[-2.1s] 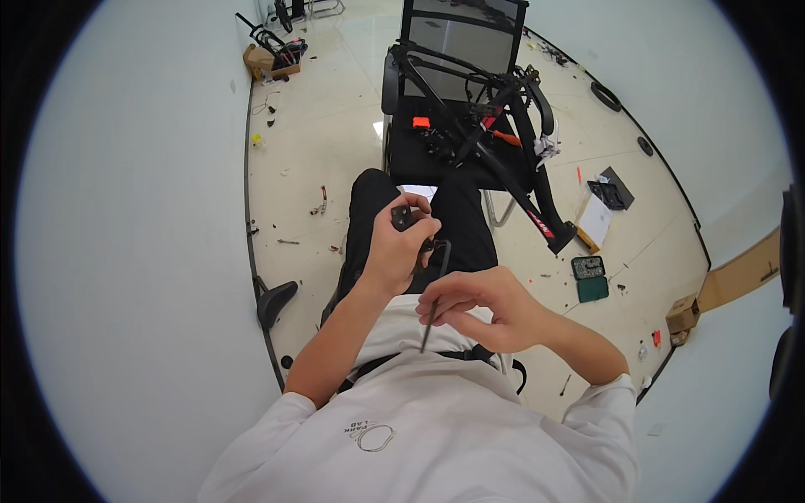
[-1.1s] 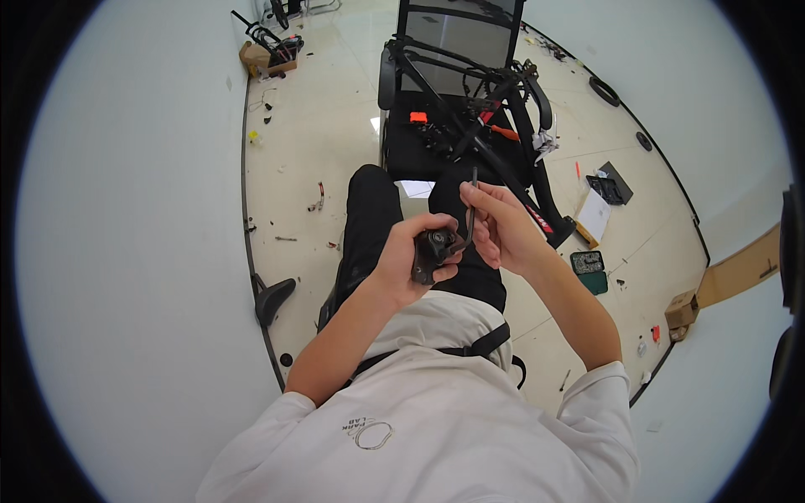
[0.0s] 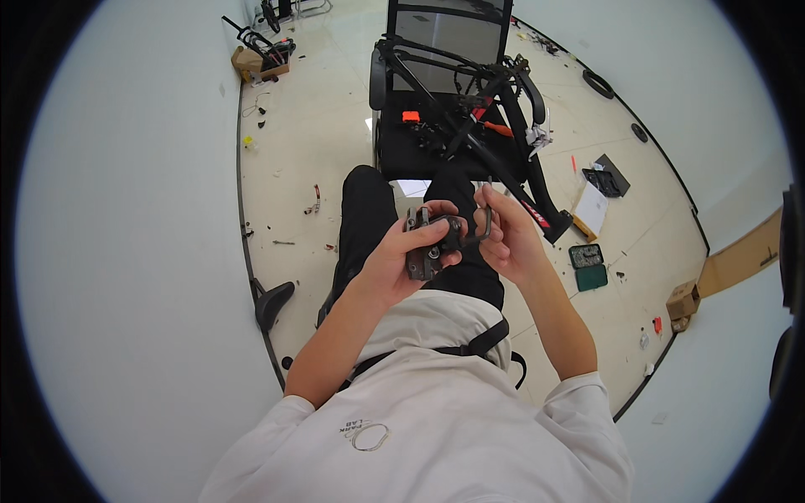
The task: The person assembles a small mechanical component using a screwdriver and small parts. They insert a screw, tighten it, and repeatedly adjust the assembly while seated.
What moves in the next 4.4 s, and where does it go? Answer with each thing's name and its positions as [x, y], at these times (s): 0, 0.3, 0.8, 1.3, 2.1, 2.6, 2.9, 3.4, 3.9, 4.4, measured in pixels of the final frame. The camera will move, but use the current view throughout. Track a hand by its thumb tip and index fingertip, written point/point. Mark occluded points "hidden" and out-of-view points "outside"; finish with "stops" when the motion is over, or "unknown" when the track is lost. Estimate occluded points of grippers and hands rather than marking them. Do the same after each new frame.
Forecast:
long L-shaped hex key: [488, 211] [488, 214] [483, 221] [477, 233] [478, 230] [478, 231] [472, 237] [474, 230] [487, 227] [457, 254]
left hand: [440, 222]/[454, 212] [456, 229]/[461, 218] [447, 219]/[455, 222] [431, 206]/[445, 225] [438, 214]/[452, 234] [436, 213]/[438, 223] [453, 228]/[428, 222] [452, 232]/[425, 213] [428, 209]/[432, 214] [424, 209]/[430, 223]
right hand: [492, 185]/[479, 200] [493, 192]/[479, 207] [486, 194]/[472, 209] [481, 203]/[470, 221] [485, 200]/[472, 216] [487, 205]/[477, 221] [484, 210]/[473, 220] [494, 209]/[485, 217] [492, 223]/[479, 218] [456, 266]/[456, 254]

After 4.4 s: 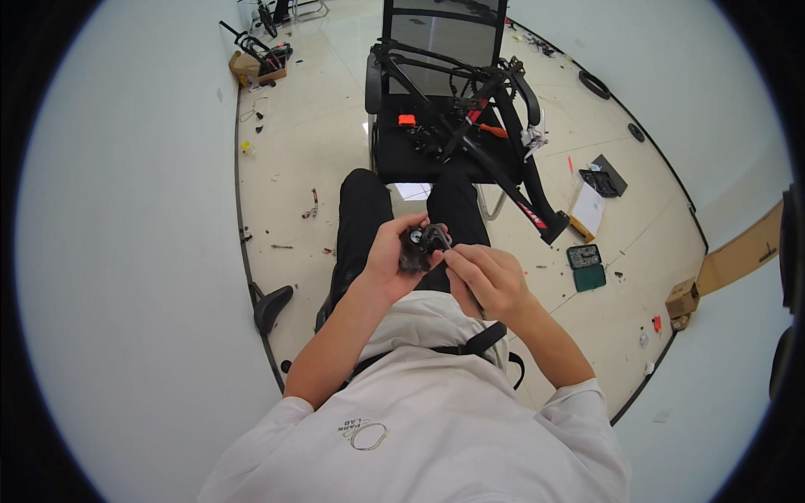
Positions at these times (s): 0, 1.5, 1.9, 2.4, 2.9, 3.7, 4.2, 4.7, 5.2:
black bicycle brake caliper: [420, 245] [409, 236] [417, 246] [429, 260] [406, 241] [420, 250] [428, 256] [397, 234] [391, 229]
long L-shaped hex key: [452, 254] [464, 244] [416, 272] [449, 214] [456, 217] [453, 215] [451, 215] [447, 225] [425, 257]
left hand: [420, 211]/[426, 224] [401, 204]/[412, 214] [426, 224]/[430, 228] [433, 223]/[439, 239] [403, 200]/[409, 217] [441, 236]/[451, 246] [423, 211]/[431, 227] [383, 187]/[396, 203] [366, 187]/[380, 199]
right hand: [451, 266]/[450, 255] [452, 243]/[445, 226] [415, 274]/[421, 262] [429, 187]/[429, 180] [477, 203]/[483, 216] [387, 298]/[396, 286] [429, 175]/[440, 181] [460, 229]/[479, 242] [425, 287]/[449, 305]

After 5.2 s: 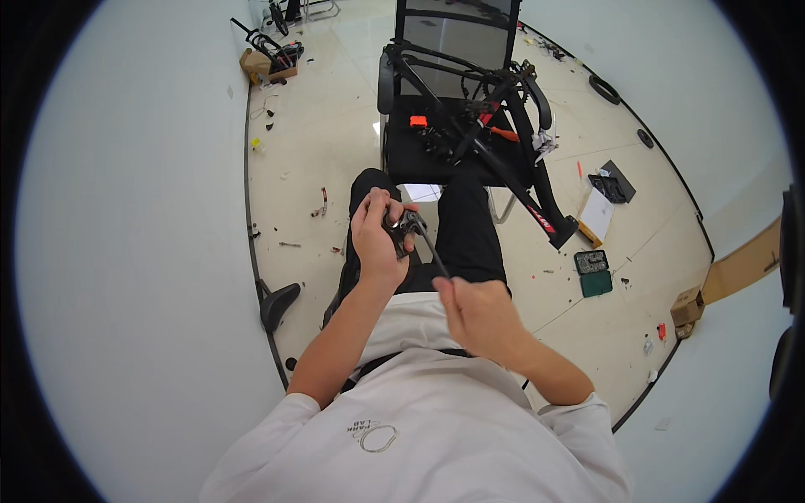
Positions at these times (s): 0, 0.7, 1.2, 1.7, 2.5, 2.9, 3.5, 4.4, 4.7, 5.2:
black bicycle brake caliper: [402, 230] [430, 230] [429, 249] [417, 255] [428, 246] [405, 218] [404, 219] [414, 223] [428, 249] [406, 223]
long L-shaped hex key: [436, 259] [437, 226] [437, 206] [442, 223] [462, 232] [437, 211] [430, 255] [463, 196] [441, 235] [451, 222]
left hand: [378, 188]/[392, 200] [442, 204]/[443, 220] [421, 199]/[426, 218] [428, 213]/[437, 228] [416, 212]/[421, 229] [391, 182]/[402, 206] [409, 189]/[409, 212] [431, 210]/[422, 222] [446, 247]/[435, 239] [405, 176]/[411, 207]
right hand: [436, 289]/[460, 307] [353, 314]/[388, 291] [383, 157]/[402, 164] [450, 253]/[448, 216] [460, 237]/[475, 226] [438, 213]/[449, 222] [431, 253]/[426, 272] [463, 194]/[448, 222] [448, 219]/[442, 246] [457, 230]/[463, 230]

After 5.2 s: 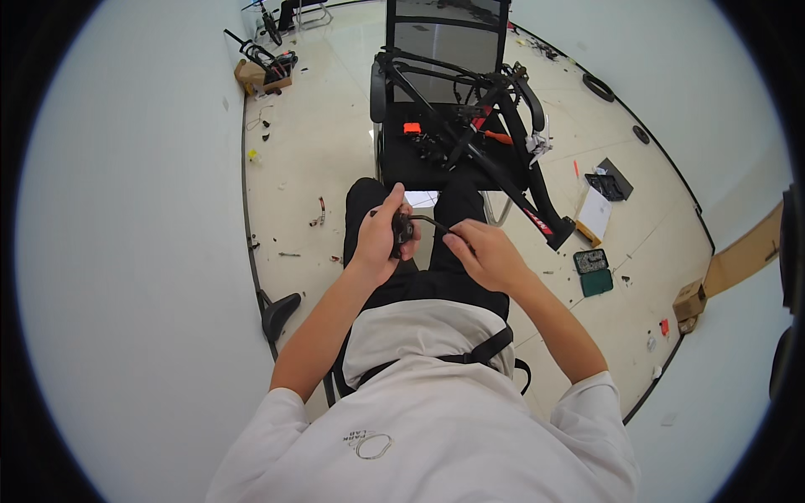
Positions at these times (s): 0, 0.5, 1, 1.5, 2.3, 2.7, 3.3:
black bicycle brake caliper: [400, 231] [389, 211] [411, 222] [405, 225] [402, 219] [402, 212] [387, 200]
long L-shaped hex key: [444, 229] [428, 241] [436, 224] [434, 228] [433, 207] [429, 204] [428, 242]
left hand: [397, 185]/[405, 216] [403, 197]/[401, 212] [421, 197]/[425, 219] [421, 215]/[424, 226] [402, 182]/[407, 202] [402, 186]/[405, 201] [401, 187]/[401, 200]
right hand: [450, 237]/[457, 237] [430, 241]/[426, 282] [435, 267]/[446, 243] [440, 204]/[441, 214] [451, 205]/[450, 208] [433, 208]/[438, 225] [437, 243]/[437, 265]

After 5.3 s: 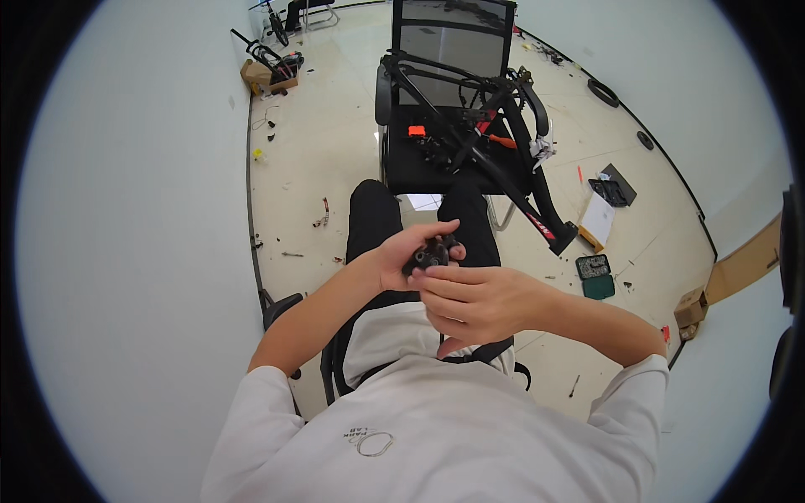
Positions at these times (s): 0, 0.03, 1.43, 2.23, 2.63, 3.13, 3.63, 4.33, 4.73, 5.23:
black bicycle brake caliper: [431, 254] [432, 254] [394, 209] [416, 250] [426, 253] [427, 259] [433, 262] [439, 260] [431, 262] [432, 261]
long L-shaped hex key: [444, 262] [444, 262] [424, 188] [439, 179] [457, 187] [456, 188] [461, 189] [469, 190] [462, 190] [475, 212]
left hand: [449, 218]/[451, 250] [453, 220]/[454, 253] [407, 198]/[406, 203] [417, 208]/[434, 229] [419, 217]/[443, 236] [413, 210]/[443, 235] [417, 215]/[446, 237] [437, 275]/[461, 244] [429, 266]/[452, 239] [424, 262]/[455, 252]
right hand: [444, 334]/[443, 305] [443, 337]/[446, 307] [428, 148]/[427, 187] [478, 171]/[469, 162] [462, 211]/[462, 189] [441, 283]/[449, 245] [436, 285]/[445, 245] [433, 287]/[464, 258] [461, 287]/[485, 241] [466, 231]/[481, 187]

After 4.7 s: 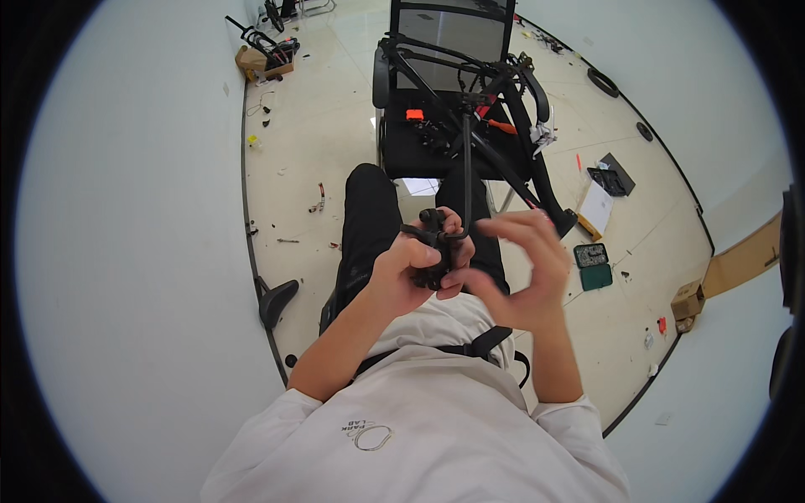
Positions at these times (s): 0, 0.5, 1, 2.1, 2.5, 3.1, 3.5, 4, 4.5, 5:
black bicycle brake caliper: [433, 248] [434, 246] [439, 255] [424, 243] [436, 232] [402, 212] [407, 220] [433, 242] [464, 228] [457, 222]
long L-shaped hex key: [467, 172] [480, 196] [472, 214] [398, 167] [422, 159] [377, 150] [386, 144] [411, 156] [388, 189] [376, 212]
left hand: [431, 251]/[455, 224] [426, 247]/[458, 237] [438, 237]/[460, 244] [397, 221]/[420, 207] [392, 207]/[430, 209] [350, 189]/[397, 191] [354, 186]/[400, 189] [366, 207]/[425, 209] [442, 223]/[453, 188] [460, 236]/[451, 188]
right hand: [464, 274]/[490, 227] [470, 215]/[486, 170] [467, 214]/[481, 192] [433, 276]/[450, 238] [446, 258]/[453, 221] [416, 287]/[413, 273] [492, 233]/[499, 231] [466, 255]/[468, 243] [488, 246]/[488, 211] [486, 239]/[485, 206]

